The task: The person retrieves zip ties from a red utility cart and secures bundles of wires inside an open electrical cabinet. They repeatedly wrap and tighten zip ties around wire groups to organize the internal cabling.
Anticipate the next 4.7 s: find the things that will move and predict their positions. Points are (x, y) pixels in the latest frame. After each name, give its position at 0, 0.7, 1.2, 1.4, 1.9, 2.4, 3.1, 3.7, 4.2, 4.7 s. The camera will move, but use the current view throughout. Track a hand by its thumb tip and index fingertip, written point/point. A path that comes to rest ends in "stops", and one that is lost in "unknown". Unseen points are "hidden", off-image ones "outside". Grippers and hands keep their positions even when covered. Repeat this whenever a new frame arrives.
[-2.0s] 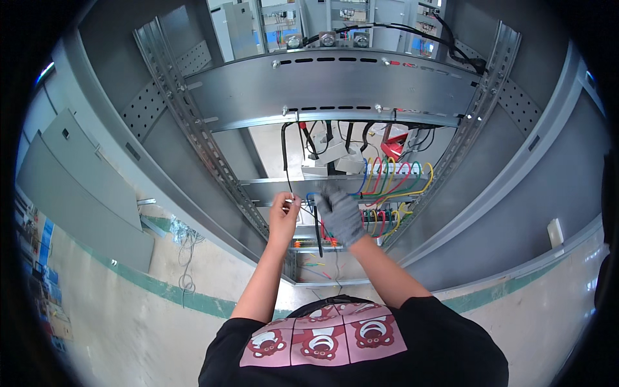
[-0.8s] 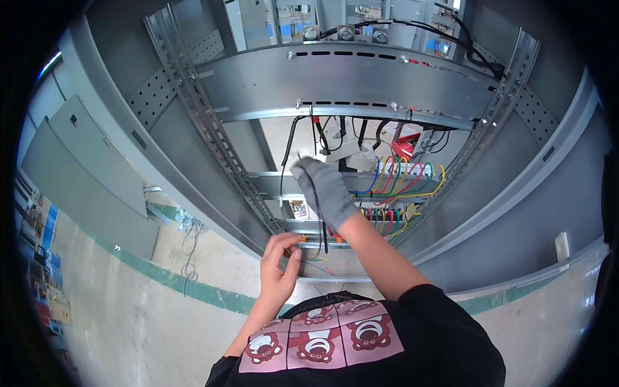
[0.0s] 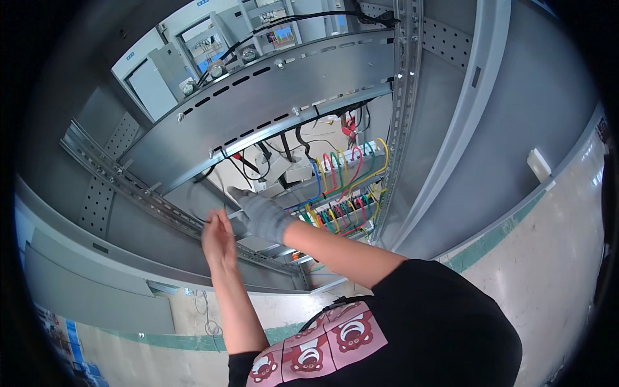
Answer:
black sleeved wire with thin end: (211, 179) (218, 188) (228, 177) hidden hidden hidden hidden hidden hidden hidden
black sleeved cable: (296, 240) (305, 249) (305, 249) (305, 249) hidden hidden hidden hidden hidden hidden
left hand: (214, 214)/(216, 210) (240, 222)/(226, 210) (248, 330)/(250, 324) (242, 363)/(240, 357) (221, 362)/(221, 361) (181, 312)/(181, 310) (170, 215)/(174, 211) (179, 107)/(180, 100) unknown
right hand: (241, 215)/(234, 191) (289, 282)/(281, 276) (256, 340)/(256, 335) (241, 370)/(238, 367) (204, 360)/(205, 358) (166, 299)/(170, 299) (171, 215)/(174, 214) (174, 83)/(178, 76) (183, 56)/(187, 49) (227, 37)/(235, 31)

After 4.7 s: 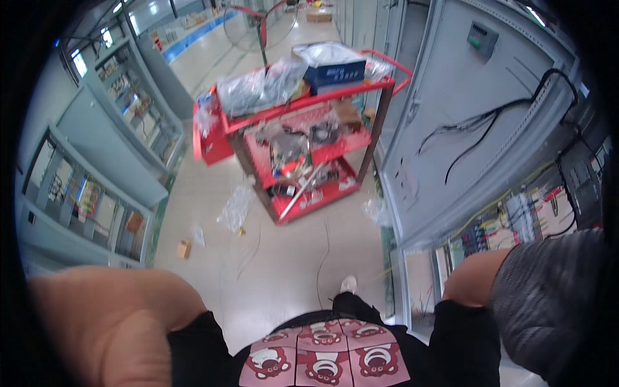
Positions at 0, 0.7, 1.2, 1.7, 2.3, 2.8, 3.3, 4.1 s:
right hand: (557, 270)/(560, 198) (426, 73)/(418, 71) (371, 41)/(368, 43) (353, 76)/(352, 76) (352, 81)/(350, 82) (351, 71)/(347, 72) (319, 80)/(317, 80) (353, 31)/(354, 30)

